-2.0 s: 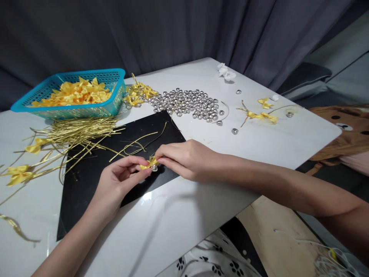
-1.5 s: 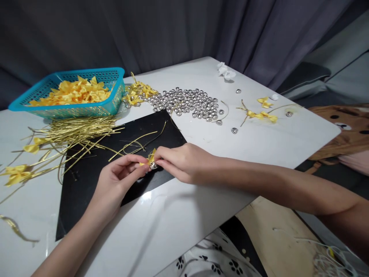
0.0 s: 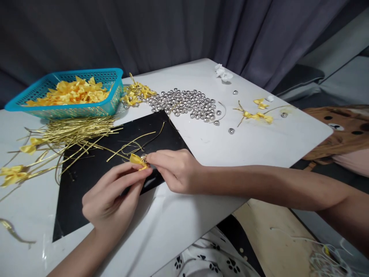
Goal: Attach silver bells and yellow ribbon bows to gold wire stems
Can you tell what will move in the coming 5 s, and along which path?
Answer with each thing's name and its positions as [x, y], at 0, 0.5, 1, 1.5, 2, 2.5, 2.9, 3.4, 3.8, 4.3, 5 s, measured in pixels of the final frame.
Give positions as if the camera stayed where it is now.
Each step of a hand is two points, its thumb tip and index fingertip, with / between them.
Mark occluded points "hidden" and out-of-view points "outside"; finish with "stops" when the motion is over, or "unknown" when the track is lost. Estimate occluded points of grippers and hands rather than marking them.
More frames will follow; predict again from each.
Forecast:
yellow ribbon bow with silver bell on gold wire: [140, 161] [147, 157] [142, 162] [144, 162] [151, 164] [149, 162] [148, 160] [147, 166] [146, 168] [148, 178] [145, 172]
left hand: [145, 175]/[151, 173] [146, 172]/[151, 168] [146, 171]/[149, 171] [143, 166]/[141, 158] [149, 175]/[151, 160] [149, 171]/[144, 156] [146, 168]/[140, 154] [150, 173]/[143, 156] [151, 173]/[146, 156] [152, 176]/[152, 165] [153, 172]/[150, 156]
right hand: [158, 164]/[148, 170] [158, 155]/[162, 160] [154, 157]/[148, 164] [152, 158]/[150, 163] [147, 167]/[154, 169] [149, 164]/[152, 165] [151, 162]/[147, 165] [153, 170]/[148, 175] [153, 167]/[149, 167] [149, 170]/[144, 172] [149, 170]/[146, 171]

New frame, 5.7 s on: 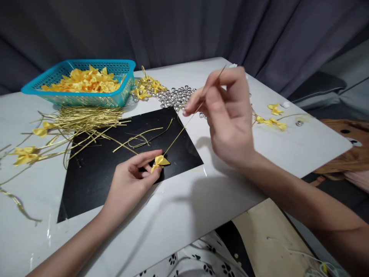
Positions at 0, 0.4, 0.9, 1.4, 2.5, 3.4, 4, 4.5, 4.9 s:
yellow ribbon bow with silver bell on gold wire: [160, 162] [162, 164] [161, 166] [165, 168] [165, 164] [168, 166] [153, 158] [157, 158] [155, 153]
left hand: [163, 169]/[163, 153] [167, 171]/[164, 153] [171, 173]/[163, 169] [175, 175]/[169, 171] [170, 165]/[159, 160] [166, 161]/[163, 162] [156, 152]/[150, 157] [158, 154]/[151, 156] [157, 154]/[149, 154]
right hand: [210, 91]/[198, 107] [224, 72]/[219, 82] [174, 124]/[173, 132] [156, 143]/[157, 148] [160, 142]/[161, 146] [160, 140]/[163, 145] [200, 91]/[204, 99] [178, 115]/[185, 120] [151, 163]/[159, 159]

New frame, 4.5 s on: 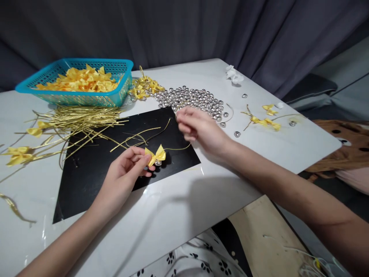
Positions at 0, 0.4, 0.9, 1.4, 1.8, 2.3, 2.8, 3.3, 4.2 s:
yellow ribbon bow with silver bell on gold wire: [155, 157] [153, 152] [153, 152] [155, 149] [150, 154] [153, 161] [155, 160] [156, 160] [158, 169]
left hand: [156, 153]/[149, 156] [155, 153]/[147, 154] [156, 156]/[153, 153] [153, 153]/[154, 152] [153, 151]/[151, 153] [155, 155]/[155, 160] [161, 161]/[157, 164] [159, 161]/[156, 166] [159, 165]/[154, 180]
right hand: [176, 115]/[182, 120] [149, 162]/[157, 158] [150, 155]/[157, 157] [150, 159]/[158, 157] [154, 152]/[162, 150] [159, 167]/[152, 163] [156, 152]/[159, 154] [155, 150]/[157, 153] [157, 163]/[165, 165]

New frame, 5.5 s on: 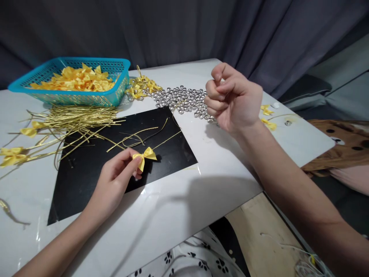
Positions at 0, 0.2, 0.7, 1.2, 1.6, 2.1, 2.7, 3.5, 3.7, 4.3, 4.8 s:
yellow ribbon bow with silver bell on gold wire: [144, 157] [138, 155] [138, 151] [137, 152] [147, 157] [148, 157] [147, 156] [147, 159] [150, 156] [147, 157] [147, 155]
left hand: [145, 156]/[142, 167] [138, 154]/[136, 162] [140, 151]/[137, 159] [138, 153]/[135, 160] [145, 155]/[134, 150] [147, 154]/[138, 152] [150, 160]/[144, 158] [153, 165]/[148, 154] [147, 157]/[146, 150] [146, 154]/[145, 153] [141, 155]/[143, 152]
right hand: [211, 73]/[222, 79] [190, 99]/[195, 102] [176, 132]/[175, 135] [178, 129]/[179, 132] [173, 148]/[176, 148] [187, 143]/[177, 139] [181, 107]/[184, 106] [159, 170]/[152, 159] [161, 164]/[163, 166] [179, 143]/[186, 151] [184, 122]/[179, 124]

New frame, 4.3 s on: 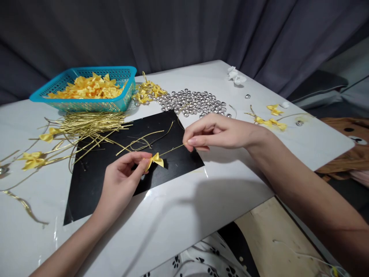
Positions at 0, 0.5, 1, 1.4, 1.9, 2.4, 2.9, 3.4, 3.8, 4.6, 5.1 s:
yellow ribbon bow with silver bell on gold wire: [155, 161] [154, 158] [147, 150] [146, 155] [149, 163] [145, 169] [153, 169] [151, 164] [145, 158] [136, 161] [142, 163]
left hand: [154, 158]/[152, 157] [149, 159]/[150, 156] [149, 157]/[144, 149] [143, 153]/[142, 154] [146, 153]/[146, 159] [147, 155]/[146, 160] [152, 158]/[148, 168] [150, 157]/[143, 167] [146, 153]/[139, 164] [138, 148]/[141, 158] [146, 152]/[147, 164]
right hand: [186, 147]/[193, 155] [190, 126]/[185, 128] [205, 107]/[198, 111] [216, 108]/[206, 110] [193, 106]/[193, 108] [178, 124]/[179, 127] [162, 151]/[163, 154] [191, 100]/[193, 107] [191, 113]/[188, 115] [183, 124]/[182, 127] [192, 114]/[191, 116]

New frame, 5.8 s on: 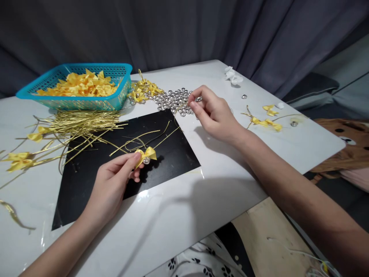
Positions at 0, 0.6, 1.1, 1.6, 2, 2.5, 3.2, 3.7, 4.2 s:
yellow ribbon bow with silver bell on gold wire: [146, 156] [149, 159] [149, 159] [150, 160] [151, 161] [152, 161] [154, 164] [151, 160] [145, 159]
left hand: [144, 154]/[144, 162] [146, 156]/[143, 170] [149, 157]/[146, 159] [148, 156]/[145, 160] [149, 158]/[146, 161] [149, 158]/[147, 161] [150, 160]/[148, 163] [151, 157]/[147, 162] [142, 156]/[141, 160]
right hand: [191, 104]/[188, 107] [193, 106]/[193, 108] [162, 152]/[162, 156] [168, 170]/[168, 175] [167, 156]/[168, 159] [165, 157]/[167, 161] [159, 154]/[162, 158] [196, 99]/[205, 100] [191, 99]/[192, 104]

